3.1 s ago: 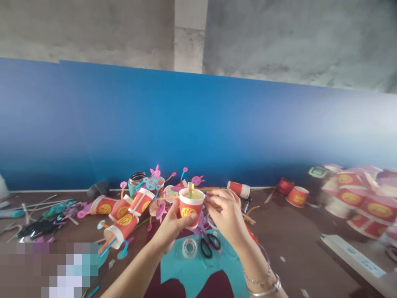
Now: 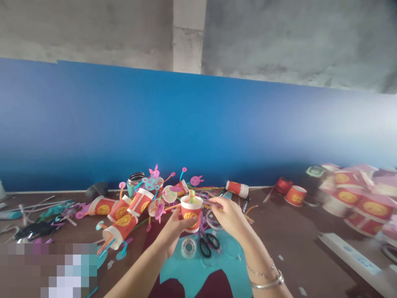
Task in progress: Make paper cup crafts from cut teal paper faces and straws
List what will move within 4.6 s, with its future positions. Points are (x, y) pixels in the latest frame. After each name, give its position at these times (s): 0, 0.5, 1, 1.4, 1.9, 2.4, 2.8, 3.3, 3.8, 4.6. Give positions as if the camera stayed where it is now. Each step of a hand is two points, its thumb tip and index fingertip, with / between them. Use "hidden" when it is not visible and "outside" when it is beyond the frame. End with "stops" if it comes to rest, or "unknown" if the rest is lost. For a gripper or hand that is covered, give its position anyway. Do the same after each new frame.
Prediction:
red paper cup with straws: (191, 213) (171, 222) (171, 232) (168, 228) stops
clear tape roll: (189, 248) (189, 248) (189, 248) (189, 248) (189, 248) (191, 248) (198, 235) (195, 245) (195, 254) (190, 262)
left hand: (198, 216)/(195, 205) (180, 228)/(175, 217) (173, 243)/(169, 233) (166, 242)/(159, 235) (195, 283)/(196, 276) (197, 294)/(202, 284) (180, 289)/(188, 268) (187, 289)/(195, 269) (174, 264)/(184, 247) (186, 283)/(185, 250)

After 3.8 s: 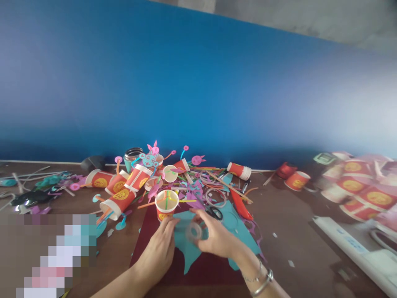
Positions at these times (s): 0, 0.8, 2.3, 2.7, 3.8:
clear tape roll: (194, 231) (189, 239) stops
left hand: (172, 235)/(182, 222) (183, 252)/(184, 224) (183, 259)/(190, 224) (183, 258)/(192, 223) (183, 250)/(195, 230)
right hand: (197, 241)/(190, 211) (194, 252)/(186, 227) (195, 190)/(190, 190) (184, 191)/(181, 189) (207, 176)/(205, 181)

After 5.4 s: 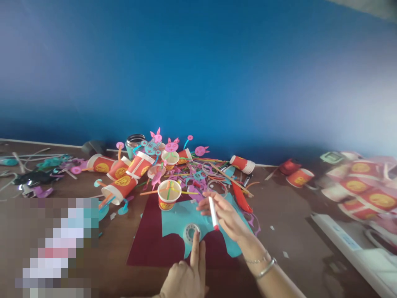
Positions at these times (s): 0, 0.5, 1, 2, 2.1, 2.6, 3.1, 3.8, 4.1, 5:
white marker with red end: (213, 212) (196, 237) (200, 234) (188, 212) (185, 210) (177, 215) (176, 215) (182, 207) (190, 205) (219, 236)
right hand: (212, 212)/(204, 195) (202, 243)/(190, 221) (207, 240)/(193, 216) (182, 216)/(184, 220) (178, 214)/(181, 221) (173, 219)/(179, 228) (172, 219)/(179, 228) (178, 210)/(187, 217) (186, 207)/(189, 214) (209, 233)/(208, 239)

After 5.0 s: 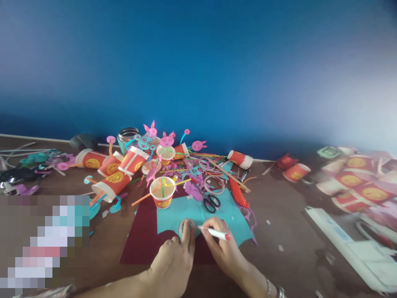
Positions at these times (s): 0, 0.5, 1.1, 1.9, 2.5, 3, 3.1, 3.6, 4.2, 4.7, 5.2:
clear tape roll: (187, 228) (186, 227) (190, 231) (190, 230) (189, 233) (188, 234) (188, 234) (187, 229) (188, 219) stops
white marker with red end: (215, 233) (212, 254) (187, 278) (179, 269) (206, 265) (216, 237) (219, 235) (228, 237) (229, 229) (224, 219) (237, 206)
teal paper sheet: (202, 216) (202, 216) (202, 216) (202, 216) (202, 216) (202, 216) (202, 216) (206, 219) (205, 225) stops
left hand: (181, 255)/(194, 228) (189, 241)/(195, 230) (189, 230)/(186, 235) (187, 229)/(186, 233) (187, 231)/(188, 233) (189, 231)/(187, 234) (190, 230)/(188, 235) (191, 239)/(197, 224) (190, 222)/(186, 206) stops
right hand: (205, 229)/(204, 235) (204, 247)/(203, 253) (184, 265)/(176, 261) (180, 258)/(173, 253) (200, 264)/(192, 260) (208, 237)/(206, 247) (212, 233)/(205, 237) (229, 244)/(216, 232) (225, 231)/(218, 223) (228, 222)/(217, 215) (230, 209)/(228, 203)

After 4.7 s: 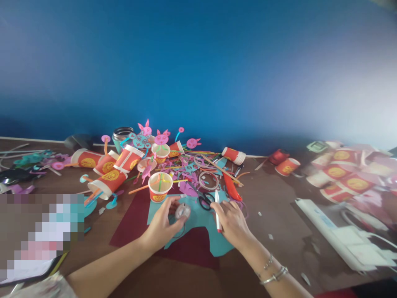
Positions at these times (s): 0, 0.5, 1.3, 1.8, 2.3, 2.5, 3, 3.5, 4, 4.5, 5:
clear tape roll: (182, 212) (183, 213) (188, 218) (189, 217) (193, 220) (193, 220) (191, 220) (191, 218) (191, 221) stops
white marker with red end: (218, 211) (230, 199) (226, 193) (229, 191) (229, 194) (229, 195) (230, 197) (230, 197) (234, 196) (217, 215) (206, 221)
left hand: (185, 216)/(182, 200) (186, 217)/(183, 200) (192, 201)/(192, 184) (189, 228)/(194, 200) (191, 230)/(196, 203) (189, 231)/(194, 203) (187, 231)/(194, 203) (186, 228)/(193, 203) (185, 230)/(195, 210) (189, 229)/(195, 212) (191, 230)/(195, 213)
right hand: (221, 214)/(211, 208) (223, 202)/(222, 196) (218, 197)/(216, 190) (224, 195)/(222, 189) (223, 195)/(221, 190) (222, 196)/(221, 191) (222, 199)/(221, 193) (221, 199)/(221, 194) (226, 196)/(224, 189) (208, 213)/(209, 221) (199, 217)/(199, 224)

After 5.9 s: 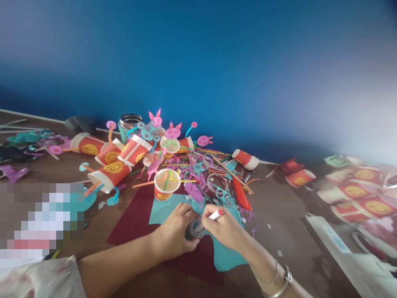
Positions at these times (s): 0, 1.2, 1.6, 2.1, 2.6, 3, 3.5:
clear tape roll: (196, 228) (194, 229) (196, 228) (203, 226) (208, 229) stops
white marker with red end: (213, 217) (215, 241) (218, 221) (229, 216) (229, 217) (229, 217) (229, 231)
left hand: (195, 238)/(202, 223) (196, 238)/(202, 220) (196, 238)/(202, 221) (200, 237)/(208, 219) (204, 238)/(212, 223) (204, 239)/(211, 223) (204, 239)/(211, 220)
right hand: (206, 219)/(207, 226) (206, 235)/(206, 236) (214, 217)/(213, 224) (228, 214)/(227, 219) (228, 214)/(228, 219) (228, 213)/(227, 219) (221, 224)/(221, 233)

